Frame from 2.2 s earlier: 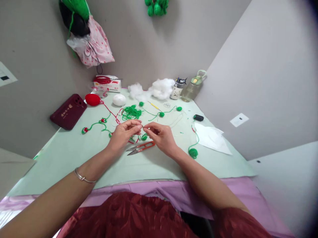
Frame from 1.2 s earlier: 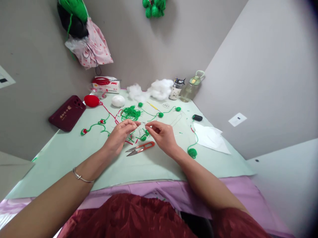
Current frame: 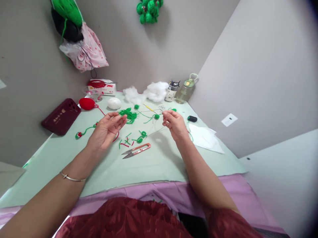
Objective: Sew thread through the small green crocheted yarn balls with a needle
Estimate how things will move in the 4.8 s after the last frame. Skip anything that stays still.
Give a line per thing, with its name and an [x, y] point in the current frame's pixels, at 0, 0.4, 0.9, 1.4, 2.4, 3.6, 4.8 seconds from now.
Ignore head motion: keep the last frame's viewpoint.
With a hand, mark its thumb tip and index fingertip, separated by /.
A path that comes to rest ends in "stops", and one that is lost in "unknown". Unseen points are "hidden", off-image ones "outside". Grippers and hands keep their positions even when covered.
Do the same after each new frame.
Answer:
sewing needle with dark thread: [145, 115] [142, 112] [144, 110] [145, 117] [147, 119] hidden [135, 121]
bunch of small green crocheted pieces: [142, 137] [142, 137] [142, 137] [142, 137] [142, 137] [183, 123] [136, 108]
left hand: [121, 117]/[117, 115] [115, 114]/[111, 113] [106, 112]/[103, 111] [134, 118]/[132, 112] [133, 121]/[132, 124] unknown
right hand: [163, 112]/[164, 114] [170, 111]/[172, 114] [180, 108]/[182, 110] [158, 114]/[159, 116] [165, 114]/[166, 117] [176, 117]/[176, 117] [141, 124]/[135, 127]

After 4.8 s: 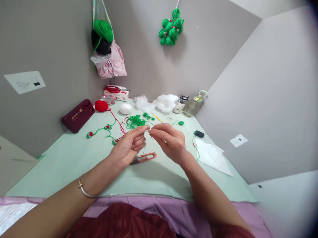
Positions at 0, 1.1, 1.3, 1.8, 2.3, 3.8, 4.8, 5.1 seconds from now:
sewing needle with dark thread: [149, 130] [211, 107] [214, 115] [220, 126] [151, 132] [142, 135] [146, 135] [150, 132]
left hand: [149, 126]/[143, 133] [140, 130]/[139, 138] [136, 128]/[135, 134] [131, 128]/[131, 130] [148, 133]/[149, 134] [144, 129]/[143, 130] [144, 134]/[138, 134] [144, 137]/[143, 137]
right hand: [155, 133]/[149, 135] [208, 108]/[211, 110] [215, 112]/[218, 115] [226, 119]/[229, 123] [154, 131]/[149, 132] [145, 138]/[142, 142] [150, 136]/[149, 140] [155, 132]/[154, 136]

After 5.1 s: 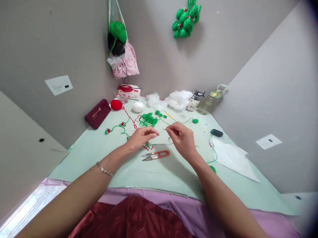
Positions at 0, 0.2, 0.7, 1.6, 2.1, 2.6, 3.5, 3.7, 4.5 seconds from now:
sewing needle with dark thread: [163, 130] [163, 130] [159, 136] [162, 129] [156, 134] [158, 137] [187, 120] [219, 120] [245, 127]
left hand: [159, 135]/[157, 134] [161, 135]/[158, 137] [157, 137]/[158, 140] [157, 132]/[155, 130] [159, 130]/[156, 132] [156, 138]/[155, 140] [138, 122]/[131, 121] [119, 122]/[114, 120] [144, 138]/[143, 136]
right hand: [169, 129]/[168, 134] [168, 130]/[167, 134] [161, 134]/[160, 140] [167, 130]/[166, 135] [159, 137]/[157, 142] [162, 135]/[161, 140] [193, 117]/[189, 114] [224, 112]/[226, 108] [258, 115]/[266, 109]

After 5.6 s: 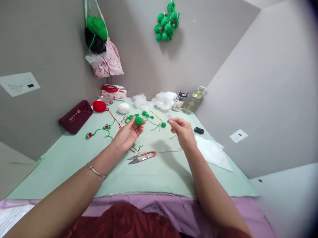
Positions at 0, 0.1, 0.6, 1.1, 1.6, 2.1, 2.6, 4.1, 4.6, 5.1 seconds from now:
green crocheted yarn ball: [139, 121] [140, 123] [144, 127] [148, 129] [148, 129] [148, 132] [149, 134] [148, 137] [143, 136] [145, 137]
sewing needle with dark thread: [166, 121] [152, 131] [148, 134] [149, 133] [150, 133] [151, 136] [153, 133] [169, 122] [209, 125] [160, 134]
left hand: [136, 117]/[139, 120] [138, 118]/[140, 122] [143, 122]/[142, 126] [148, 126]/[147, 124] [145, 123]/[146, 124] [150, 134]/[150, 129] [154, 138]/[151, 132] [154, 141]/[154, 136] [148, 131]/[151, 135] [149, 131]/[151, 137]
right hand: [169, 122]/[169, 123] [157, 129]/[157, 130] [149, 136]/[149, 139] [149, 134]/[150, 136] [151, 134]/[152, 136] [151, 136]/[153, 138] [152, 137]/[151, 131] [172, 122]/[171, 125] [213, 114]/[218, 123] [164, 130]/[161, 137]

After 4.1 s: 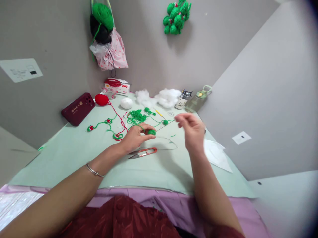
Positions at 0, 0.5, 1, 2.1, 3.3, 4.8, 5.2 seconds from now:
green crocheted yarn ball: [152, 133] [147, 131] [148, 132] [148, 121] [151, 126] [148, 122] [150, 126]
sewing needle with dark thread: [174, 118] [214, 125] [164, 130] [157, 126] [152, 132] [156, 121] [154, 128]
left hand: [157, 137]/[157, 132] [152, 126]/[154, 131] [153, 127]/[154, 133] [147, 120]/[148, 121] [152, 125]/[150, 124] [148, 124]/[149, 118] [153, 128]/[152, 123]
right hand: [177, 119]/[176, 122] [219, 114]/[223, 123] [168, 127]/[165, 133] [161, 127]/[159, 130] [152, 131]/[155, 132] [162, 124]/[160, 125] [156, 129]/[154, 131]

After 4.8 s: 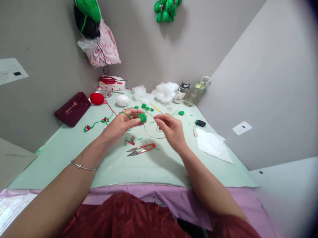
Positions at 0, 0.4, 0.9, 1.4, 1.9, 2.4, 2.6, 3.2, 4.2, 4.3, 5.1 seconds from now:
green crocheted yarn ball: [143, 118] [146, 121] [147, 123] [145, 120] [146, 123] [147, 122] [147, 122] [145, 119] [146, 121] [146, 121] [146, 124]
sewing needle with dark thread: [152, 116] [150, 123] [151, 125] [145, 127] [146, 129] [150, 124] [150, 125] [151, 123] [150, 125] [149, 125] [149, 128]
left hand: [143, 119]/[144, 114] [148, 124]/[148, 118] [150, 125]/[149, 120] [146, 121]/[145, 117] [148, 124]/[144, 120] [147, 121]/[147, 118] [148, 122]/[147, 118] [145, 121]/[145, 116] [146, 123]/[146, 118] [146, 123]/[145, 118] [149, 127]/[146, 122]
right hand: [158, 119]/[155, 120] [152, 125]/[150, 127] [153, 128]/[152, 131] [147, 126]/[147, 128] [146, 130]/[147, 135] [153, 125]/[151, 127] [152, 125]/[150, 128] [157, 124]/[155, 127] [152, 126]/[152, 129] [151, 126]/[152, 129] [150, 126]/[152, 126]

